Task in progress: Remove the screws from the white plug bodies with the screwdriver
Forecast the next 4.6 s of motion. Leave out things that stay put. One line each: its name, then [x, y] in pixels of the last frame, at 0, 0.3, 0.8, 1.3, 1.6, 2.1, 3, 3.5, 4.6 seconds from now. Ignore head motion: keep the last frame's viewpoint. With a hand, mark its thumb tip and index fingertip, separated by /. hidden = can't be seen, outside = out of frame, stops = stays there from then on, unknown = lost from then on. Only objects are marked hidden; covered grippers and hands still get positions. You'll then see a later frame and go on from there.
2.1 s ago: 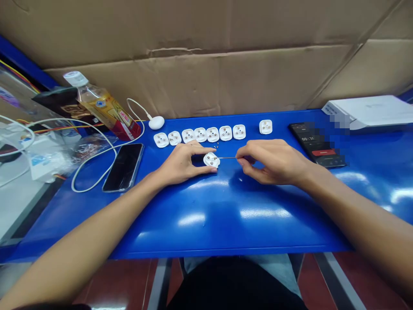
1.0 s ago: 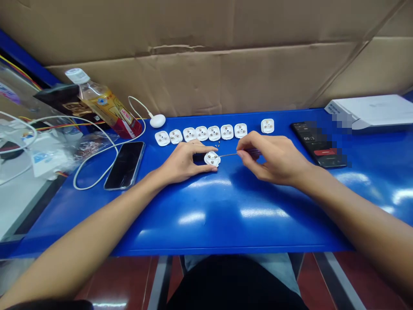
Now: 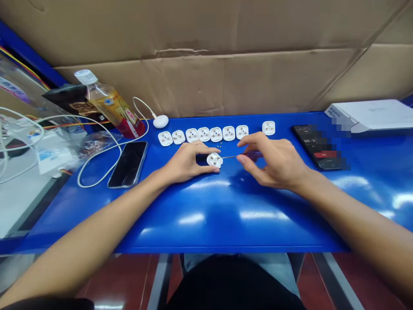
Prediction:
right hand: [240, 157]/[239, 149] [241, 156]/[240, 148] [242, 154]/[240, 146] [243, 154]/[240, 146] [241, 154]/[240, 143] [242, 156]/[241, 148] [241, 153]/[241, 145] [242, 152]/[241, 146] [243, 145]/[243, 157]

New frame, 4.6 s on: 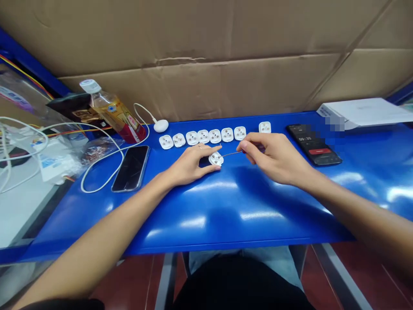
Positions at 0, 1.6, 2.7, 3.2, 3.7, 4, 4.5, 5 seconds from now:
screwdriver with red and blue handle: [243, 152] [276, 133] [245, 137] [239, 139] [239, 141] [240, 143] [239, 145] [244, 143]
white plug body: [216, 159] [252, 128] stops
white plug body: [265, 127] [270, 131] [216, 161] stops
left hand: [221, 169]/[224, 148] [220, 168]/[218, 158] [216, 171]/[218, 154] [217, 170]/[220, 152] [215, 153]/[216, 146] [216, 150]/[214, 148] [213, 149]/[215, 151] [218, 153]/[218, 147]
right hand: [242, 145]/[242, 156] [267, 138]/[265, 128] [245, 134]/[241, 138] [242, 139]/[236, 142] [244, 142]/[235, 143] [244, 143]/[234, 145] [241, 148]/[234, 147] [244, 141]/[244, 141]

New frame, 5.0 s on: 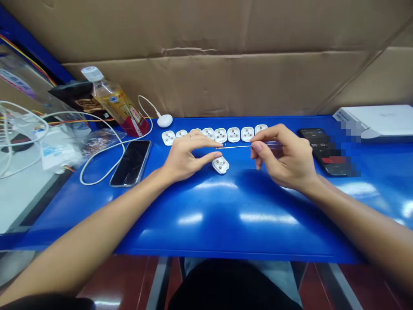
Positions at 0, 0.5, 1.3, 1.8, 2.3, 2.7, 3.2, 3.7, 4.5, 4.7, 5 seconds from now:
screwdriver with red and blue handle: [252, 146] [255, 154] [251, 156] [248, 158] [250, 158] [249, 160] [252, 155] [251, 155] [248, 155] [251, 155] [250, 160]
left hand: [223, 155]/[223, 148] [222, 172]/[225, 154] [222, 171]/[227, 152] [223, 170]/[226, 154] [222, 172]/[227, 154] [223, 172]/[226, 155] [221, 163]/[226, 151] [221, 158]/[223, 155] [222, 158]/[225, 150] [223, 171]/[225, 149] [223, 171]/[224, 155]
right hand: [253, 144]/[253, 143] [255, 152]/[252, 148] [250, 156]/[246, 153] [250, 161]/[245, 159] [249, 158]/[248, 157] [247, 162]/[244, 159] [253, 157]/[251, 156] [252, 159]/[248, 157] [250, 160]/[246, 159] [255, 160]/[249, 159] [255, 162]/[249, 164]

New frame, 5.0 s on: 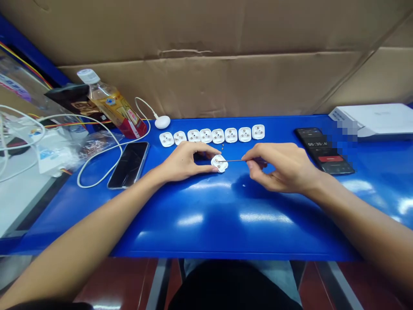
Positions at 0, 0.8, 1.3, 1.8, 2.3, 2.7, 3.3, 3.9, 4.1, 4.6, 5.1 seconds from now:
right hand: [252, 162]/[246, 165] [252, 163]/[244, 164] [250, 167]/[241, 168] [248, 170]/[241, 170] [245, 164]/[241, 157] [248, 160]/[245, 159] [248, 156]/[246, 149] [248, 157]/[248, 149] [247, 155]/[248, 149] [249, 156]/[247, 148] [247, 156]/[245, 149]

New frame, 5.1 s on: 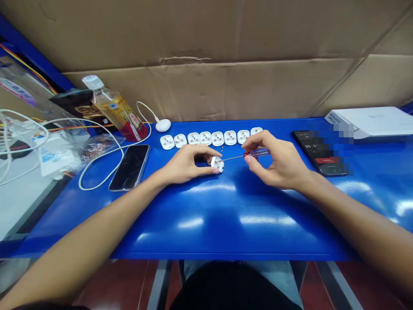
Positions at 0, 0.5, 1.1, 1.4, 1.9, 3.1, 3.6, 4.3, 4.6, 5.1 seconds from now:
screwdriver with red and blue handle: [247, 155] [247, 155] [249, 151] [246, 146] [245, 148] [246, 153] [252, 154] stops
left hand: [221, 173]/[223, 158] [221, 173]/[224, 157] [221, 172]/[225, 158] [222, 172]/[226, 158] [218, 153]/[218, 149] [218, 157]/[222, 152] [223, 177]/[224, 152] [223, 175]/[225, 158] stops
right hand: [246, 158]/[244, 152] [244, 157]/[246, 153] [245, 145]/[251, 151] [246, 144]/[247, 148] [245, 147]/[245, 150] [244, 156]/[244, 154] [253, 156]/[255, 159] [251, 160]/[251, 163] [250, 159]/[251, 160] [250, 155]/[248, 148]

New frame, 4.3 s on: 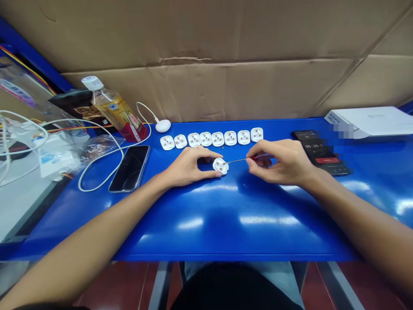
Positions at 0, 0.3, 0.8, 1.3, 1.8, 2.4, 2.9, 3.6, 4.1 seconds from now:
left hand: [223, 175]/[226, 159] [223, 175]/[225, 158] [223, 174]/[224, 158] [223, 174]/[224, 158] [222, 174]/[224, 158] [223, 174]/[224, 158] [223, 174]/[225, 158] [222, 175]/[224, 155] [223, 164]/[225, 155]
right hand: [251, 160]/[251, 163] [250, 160]/[252, 160] [251, 155]/[248, 148] [247, 158]/[247, 153] [250, 165]/[242, 164] [247, 165]/[241, 163] [245, 157]/[246, 153] [256, 158]/[256, 160] [261, 153]/[258, 154]

